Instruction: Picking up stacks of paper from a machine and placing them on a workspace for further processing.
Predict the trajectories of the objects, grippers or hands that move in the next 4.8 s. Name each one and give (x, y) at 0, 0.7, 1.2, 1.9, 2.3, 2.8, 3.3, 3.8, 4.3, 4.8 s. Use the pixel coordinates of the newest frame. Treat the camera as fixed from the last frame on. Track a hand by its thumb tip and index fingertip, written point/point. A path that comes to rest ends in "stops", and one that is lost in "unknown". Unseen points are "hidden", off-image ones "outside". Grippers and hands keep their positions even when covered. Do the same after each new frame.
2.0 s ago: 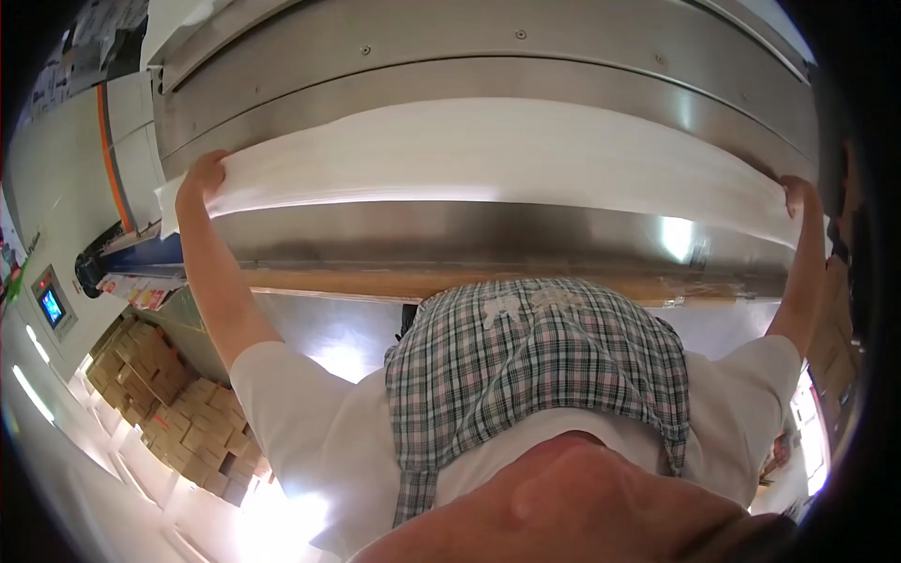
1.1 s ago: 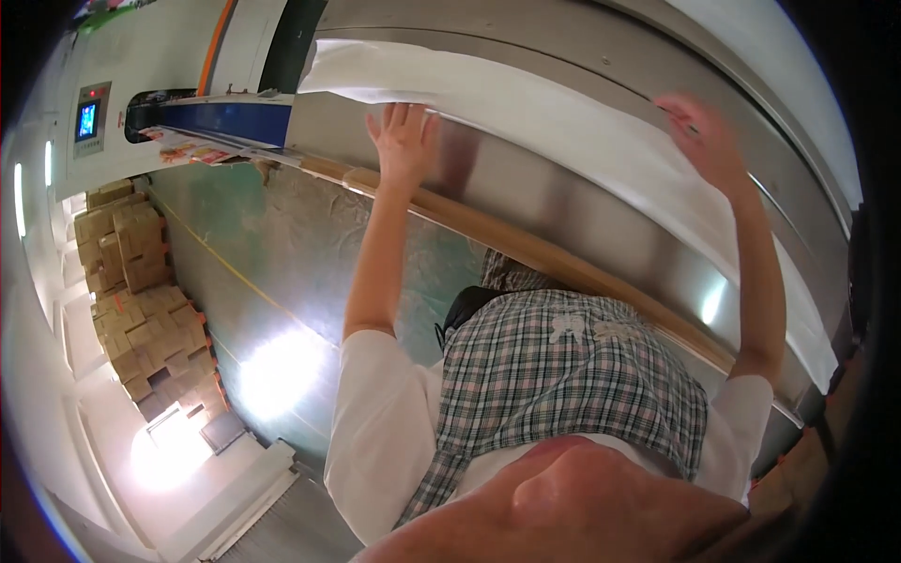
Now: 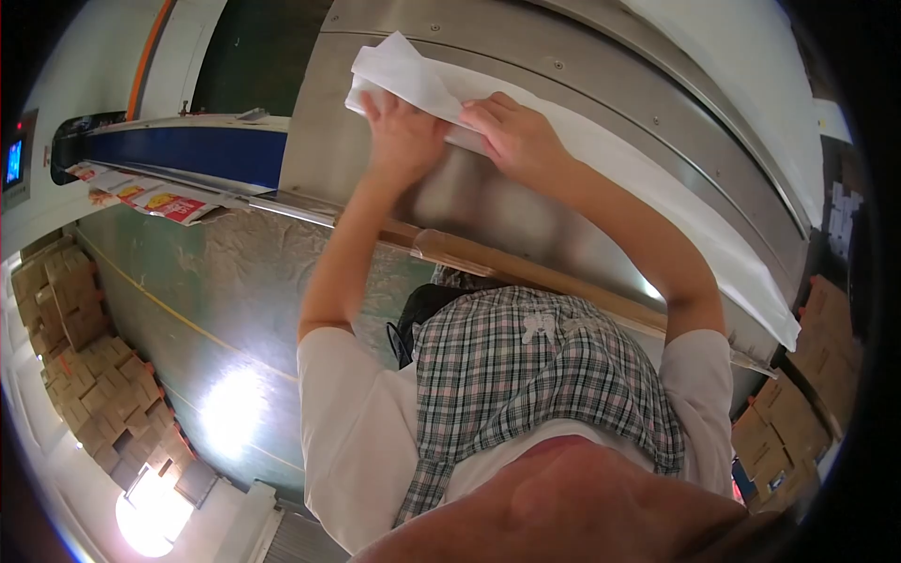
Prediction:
long white paper stack: (619, 169) (612, 159) (608, 166) (580, 208) (675, 234) (728, 258) (645, 230) (636, 240) (479, 195) (409, 153)
left hand: (447, 127)/(442, 105) (416, 120)/(420, 102) (381, 57)/(386, 38) (268, 140)/(260, 146) (381, 119)/(361, 111) (506, 154)/(481, 134) (551, 164)/(517, 143) (572, 171)/(559, 142) (551, 178)/(528, 161) (622, 85)/(608, 73)
right hand: (487, 134)/(472, 119) (407, 82)/(374, 60) (407, 137)/(378, 123) (676, 241)/(681, 225) (765, 282)/(772, 275) (776, 289)/(777, 287) (771, 248)/(766, 246) (732, 284)/(725, 251) (657, 246)/(642, 214) (699, 186)/(698, 177)

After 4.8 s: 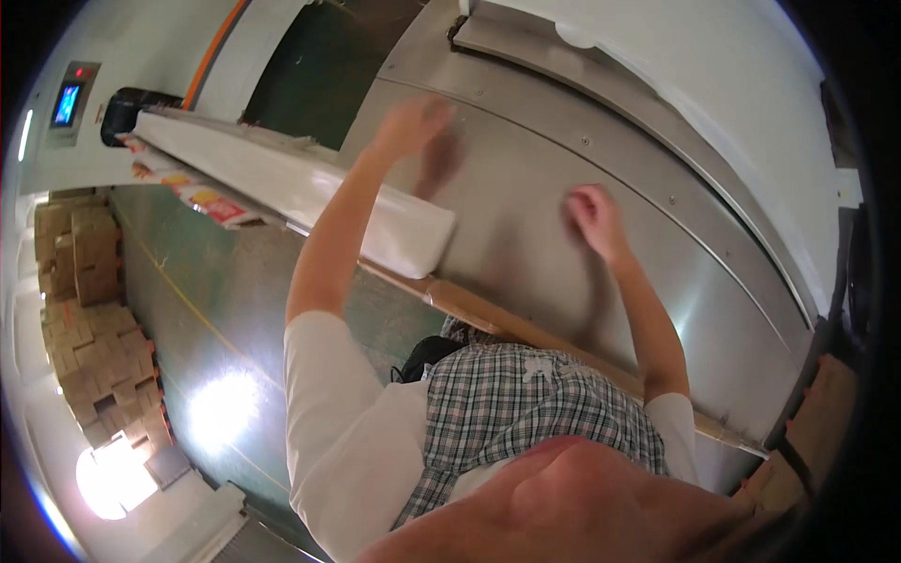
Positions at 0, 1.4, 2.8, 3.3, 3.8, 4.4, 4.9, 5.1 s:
long white paper stack: hidden (658, 86) (743, 182) (754, 182) (727, 304) (651, 359) (651, 304) (648, 297)
left hand: (447, 114)/(443, 108) (586, 55)/(577, 26) (476, 56)/(488, 22) (475, 15)/outside (412, 119)/(416, 75) (388, 240)/(394, 194) (445, 161)/(466, 149) (505, 170)/(519, 156)
right hand: (574, 203)/(576, 194) (622, 205)/(625, 207) (813, 303)/(825, 272) (825, 292)/(837, 287) (793, 390)/(806, 373) (748, 431)/(758, 413) (771, 403)/(767, 387) (787, 393)/(792, 377)

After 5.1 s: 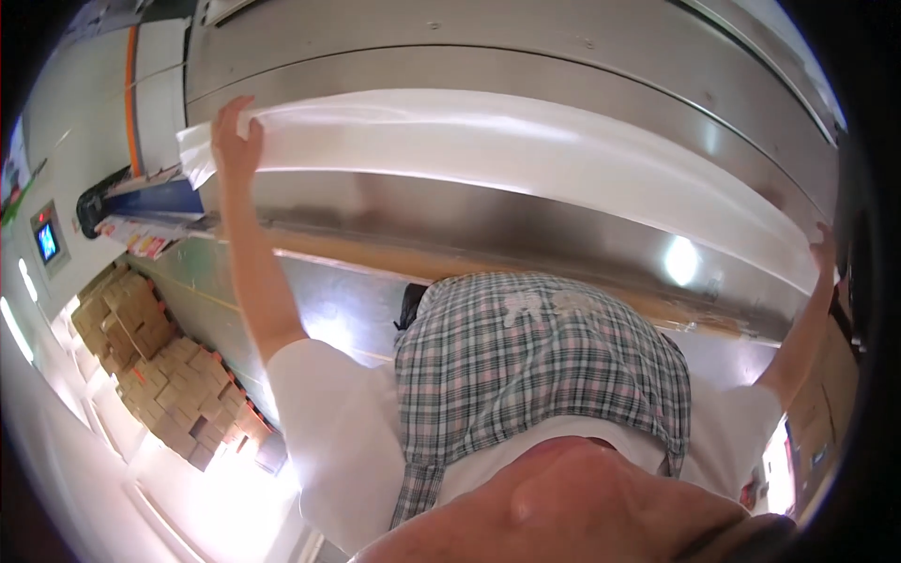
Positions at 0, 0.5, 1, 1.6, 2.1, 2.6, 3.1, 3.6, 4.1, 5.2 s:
long white paper stack: (528, 144) (479, 102) (462, 98) (449, 90) (481, 103) (485, 129) (573, 126) (611, 126) (432, 169) (68, 199)
left hand: (252, 122)/(256, 100) (342, 177)/(336, 154) (293, 178)/(276, 152) (226, 139)/(215, 125) (219, 91)/(221, 86) (187, 167)/(189, 167) (263, 131)/(258, 125) (336, 116)/(321, 107) (280, 181)/(255, 164) (231, 142)/(227, 127)
right hand: (818, 243)/(819, 221) (458, 137)/(422, 127) (248, 121)/(239, 115) (248, 159)/(237, 159) (263, 156)/(247, 149) (539, 166)/(536, 137) (819, 225)/(822, 215) (819, 176)/(819, 173) (748, 238)/(740, 182) (434, 30)/(441, 26)

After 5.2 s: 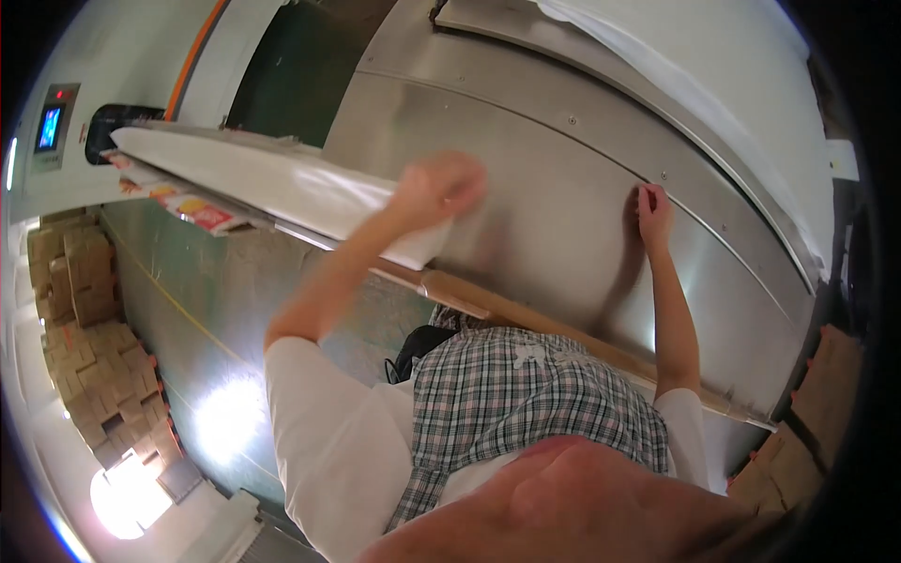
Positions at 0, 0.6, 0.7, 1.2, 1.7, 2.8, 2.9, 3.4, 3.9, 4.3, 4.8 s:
long white paper stack: hidden hidden hidden hidden hidden (666, 75) (658, 74) (704, 120) (736, 143) (746, 151) (725, 167)
left hand: (477, 188)/(481, 171) outside outside/(482, 2) outside outside (560, 49)/(576, 11) (557, 50)/(575, 13) (507, 39)/outside (455, 34)/outside (466, 23)/outside (457, 29)/outside
right hand: (632, 192)/(633, 190) (636, 198)/(638, 200) (636, 197)/(639, 199) (639, 198)/(641, 198) (637, 200)/(639, 201) (622, 96)/(624, 86) (585, 38)/(585, 24) (760, 165)/(764, 145) (810, 261)/(817, 229) (817, 260)/(830, 242) (814, 289)/(821, 269)

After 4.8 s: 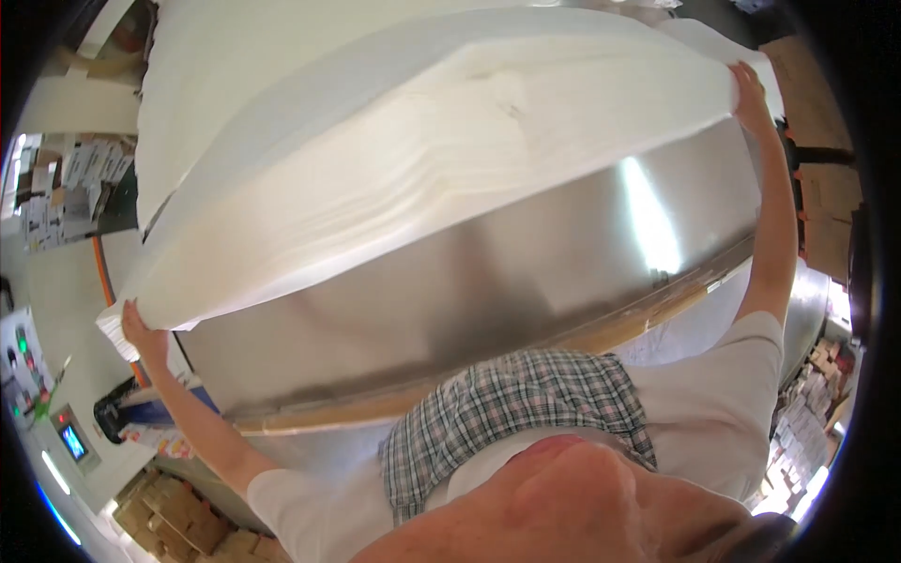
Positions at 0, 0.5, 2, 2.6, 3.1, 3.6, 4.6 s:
long white paper stack: (429, 169) (341, 229) (332, 213) (231, 288) (344, 220) (368, 188) (287, 295)
left hand: (161, 309)/(136, 295) (170, 332)/(153, 313) (331, 271)/(317, 252) (142, 331)/(138, 330) (193, 278)/(196, 283) (186, 313)/(178, 308) (220, 345)/(204, 330)
right hand: (737, 95)/(731, 63) (674, 112)/(665, 81) (463, 172)/(450, 168) (365, 222)/(348, 221) (458, 180)/(441, 162) (648, 80)/(642, 62) (501, 182)/(485, 159)

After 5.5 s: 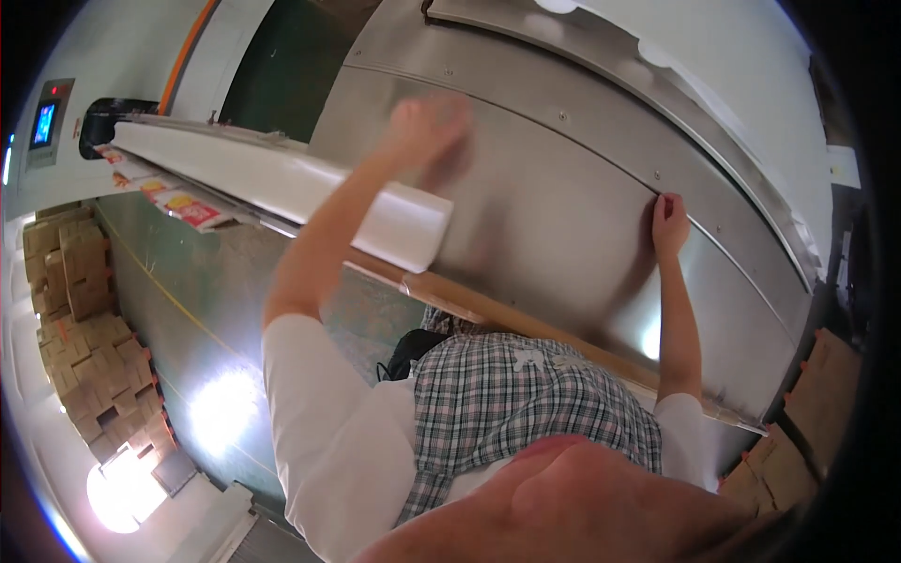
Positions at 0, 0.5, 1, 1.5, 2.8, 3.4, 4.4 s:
long white paper stack: hidden hidden hidden hidden (687, 85) (730, 134) (755, 166)
left hand: (461, 123)/(459, 106) (424, 8)/outside outside outside (526, 29)/outside (437, 19)/outside outside
right hand: (657, 197)/(660, 195) (661, 205)/(664, 205) (661, 206)/(665, 205) (661, 206)/(665, 204) (603, 12)/(614, 4) (797, 235)/(801, 200) (824, 281)/(836, 266)

